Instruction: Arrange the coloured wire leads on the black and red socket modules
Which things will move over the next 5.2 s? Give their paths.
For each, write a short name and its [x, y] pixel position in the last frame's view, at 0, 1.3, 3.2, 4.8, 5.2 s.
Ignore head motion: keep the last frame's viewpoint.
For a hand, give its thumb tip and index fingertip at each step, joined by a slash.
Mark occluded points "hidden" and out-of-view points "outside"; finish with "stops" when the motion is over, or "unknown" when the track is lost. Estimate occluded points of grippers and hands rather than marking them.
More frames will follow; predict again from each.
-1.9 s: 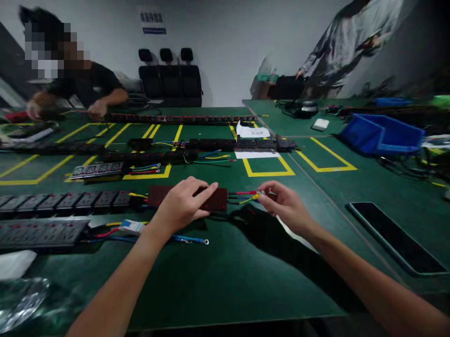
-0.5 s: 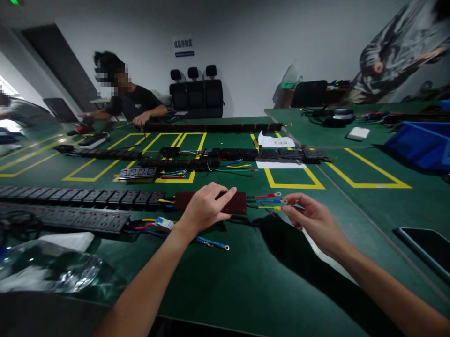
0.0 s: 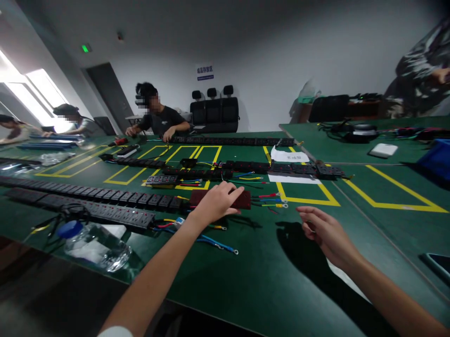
red socket module with coloured wire leads: [220, 199] hidden [172, 185] hidden [170, 184]
right hand: [298, 214]/[297, 210] [292, 216]/[291, 217] [281, 225]/[279, 230] stops

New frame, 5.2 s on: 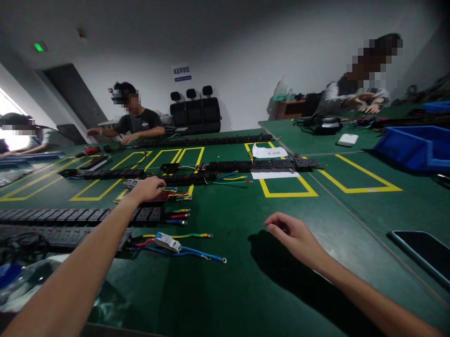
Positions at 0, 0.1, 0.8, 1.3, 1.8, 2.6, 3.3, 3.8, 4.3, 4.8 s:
short black socket module with coloured wire leads: [136, 184] [136, 184] [143, 185] [147, 174] [253, 222] [290, 201] [193, 208] [193, 208] [193, 212] [196, 214]
left hand: [161, 190]/[166, 187] [168, 189]/[173, 187] [153, 167]/[154, 166] [116, 116]/[110, 119] [254, 123]/[251, 122] [302, 212]/[285, 176] [198, 218]/[212, 205] [215, 219]/[217, 201] [215, 224]/[218, 204] [220, 226]/[223, 206]
right hand: [268, 225]/[265, 228] [267, 226]/[265, 230] [267, 228]/[264, 232] [267, 227]/[265, 230] [262, 252]/[257, 215] [270, 233]/[270, 230] [271, 227]/[267, 226] [270, 234]/[263, 230] [268, 236]/[261, 228] [270, 238]/[260, 230]

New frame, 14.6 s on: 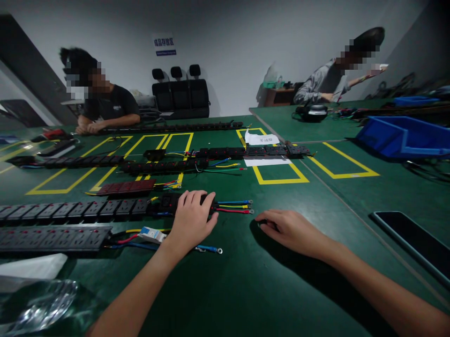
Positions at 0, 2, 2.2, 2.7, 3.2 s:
short black socket module with coloured wire leads: [186, 204] [186, 221] [185, 205] stops
left hand: [215, 212]/[215, 194] [266, 229]/[280, 228] [216, 198]/[222, 196] [207, 205]/[213, 198] [210, 205]/[214, 198]

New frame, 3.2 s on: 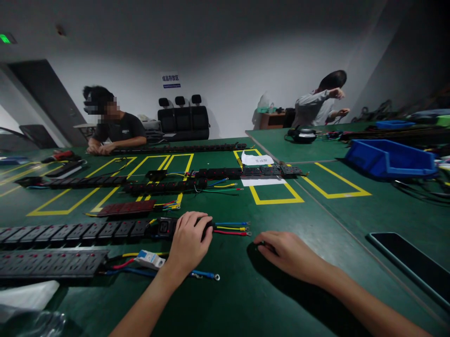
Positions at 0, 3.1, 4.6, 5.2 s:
left hand: [208, 227]/[213, 219] [217, 240]/[223, 226] [209, 237]/[214, 217] [209, 237]/[214, 217]

